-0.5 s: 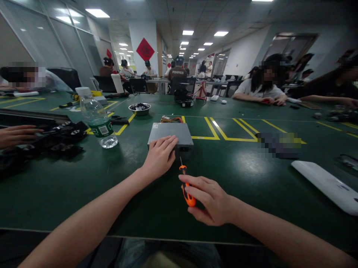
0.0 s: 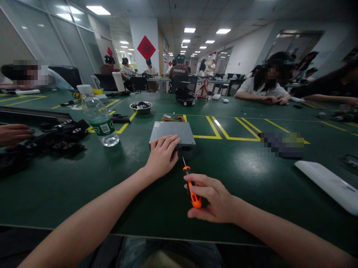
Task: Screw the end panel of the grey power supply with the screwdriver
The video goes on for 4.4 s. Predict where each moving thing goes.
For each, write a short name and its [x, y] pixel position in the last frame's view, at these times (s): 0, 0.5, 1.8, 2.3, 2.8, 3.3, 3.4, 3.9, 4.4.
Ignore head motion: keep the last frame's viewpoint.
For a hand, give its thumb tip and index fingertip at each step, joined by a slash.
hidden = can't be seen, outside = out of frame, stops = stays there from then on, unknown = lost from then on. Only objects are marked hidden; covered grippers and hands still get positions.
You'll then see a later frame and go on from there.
orange and black screwdriver: [190, 181] [188, 181] [195, 177] [189, 171] [189, 172] [189, 174] [189, 175] [191, 171] [192, 171]
right hand: [191, 215]/[189, 192] [186, 213]/[187, 196] [191, 187]/[186, 188] [187, 179]/[181, 173] [190, 182]/[185, 173] [186, 185]/[185, 180] [188, 186]/[183, 180] [187, 183]/[186, 178] [192, 179]/[188, 177]

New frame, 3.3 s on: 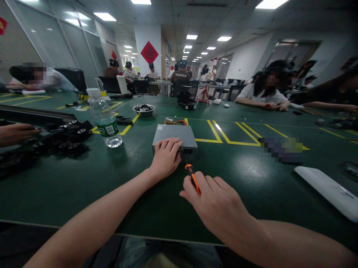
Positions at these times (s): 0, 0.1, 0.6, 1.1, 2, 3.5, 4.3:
right hand: [190, 187]/[188, 182] [192, 187]/[187, 182] [191, 185]/[190, 180] [196, 181]/[191, 179] [191, 190]/[184, 187] [194, 184]/[188, 181] [189, 193]/[184, 191]

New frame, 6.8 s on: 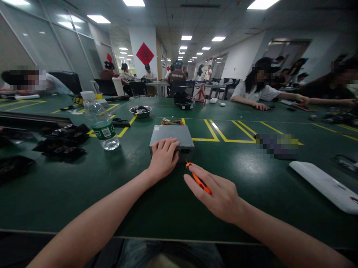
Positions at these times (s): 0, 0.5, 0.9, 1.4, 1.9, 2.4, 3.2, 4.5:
orange and black screwdriver: [196, 175] [194, 177] [193, 179] [192, 179] [191, 180] [192, 179] [206, 183] [214, 170]
left hand: [177, 152]/[180, 144] [177, 152]/[180, 144] [177, 152]/[180, 144] [177, 152]/[180, 144] [177, 151]/[180, 144] [177, 151]/[180, 144] [177, 151]/[180, 144] [180, 164]/[187, 153]
right hand: [193, 185]/[184, 179] [192, 187]/[183, 181] [191, 187]/[183, 182] [190, 187]/[181, 182] [190, 188]/[180, 183] [189, 188]/[180, 183] [204, 189]/[201, 189] [212, 175]/[210, 176]

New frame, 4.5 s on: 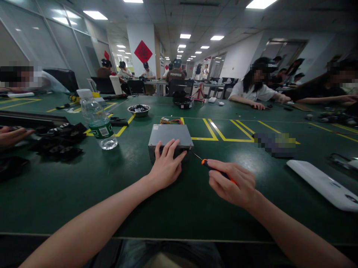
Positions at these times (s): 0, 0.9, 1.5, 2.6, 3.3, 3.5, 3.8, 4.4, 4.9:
orange and black screwdriver: [214, 170] [202, 173] [203, 174] [203, 176] [208, 176] [203, 177] [203, 179] [206, 176] [206, 177]
right hand: [211, 174]/[209, 176] [198, 184]/[193, 180] [201, 184]/[192, 179] [206, 189]/[201, 178] [208, 186]/[206, 176] [203, 190]/[201, 176] [203, 189]/[204, 178] [208, 188]/[206, 177] [208, 189]/[206, 177]

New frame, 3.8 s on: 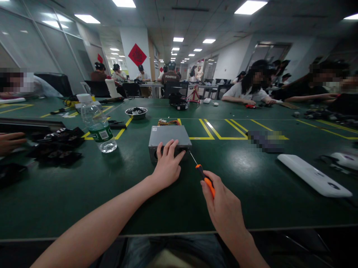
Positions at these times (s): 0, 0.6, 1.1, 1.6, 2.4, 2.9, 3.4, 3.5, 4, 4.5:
orange and black screwdriver: [202, 175] [205, 172] [205, 173] [204, 173] [202, 179] [192, 177] [192, 176] [192, 176] [193, 171] [193, 170]
left hand: [177, 164]/[185, 152] [177, 165]/[185, 152] [176, 165]/[185, 152] [176, 164]/[185, 152] [176, 165]/[185, 152] [172, 161]/[178, 156] [172, 160]/[178, 159] [173, 161]/[178, 161] [175, 166]/[187, 153] [174, 165]/[185, 152]
right hand: [203, 184]/[203, 173] [207, 182]/[205, 173] [208, 183]/[204, 173] [205, 183]/[204, 173] [207, 190]/[197, 181] [195, 187]/[186, 177] [195, 184]/[187, 177] [192, 183]/[187, 176] [194, 175]/[191, 171] [196, 176]/[191, 169]

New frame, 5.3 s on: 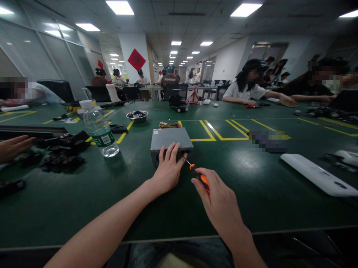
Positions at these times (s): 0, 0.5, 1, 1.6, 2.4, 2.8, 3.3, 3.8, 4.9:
orange and black screwdriver: [197, 173] [199, 170] [196, 172] [198, 171] [199, 173] [199, 173] [196, 176] [202, 176] [212, 174]
left hand: [177, 168]/[187, 154] [176, 168]/[187, 154] [175, 168]/[184, 160] [174, 169]/[185, 157] [174, 166]/[184, 158] [175, 163]/[183, 157] [178, 153]/[180, 146] [178, 152]/[180, 146] [180, 165]/[188, 154]
right hand: [197, 179]/[196, 172] [201, 175]/[198, 170] [199, 179]/[196, 173] [204, 175]/[199, 172] [202, 177]/[201, 174] [202, 178]/[200, 174] [198, 182]/[196, 177] [207, 181]/[202, 176] [216, 179]/[212, 175]

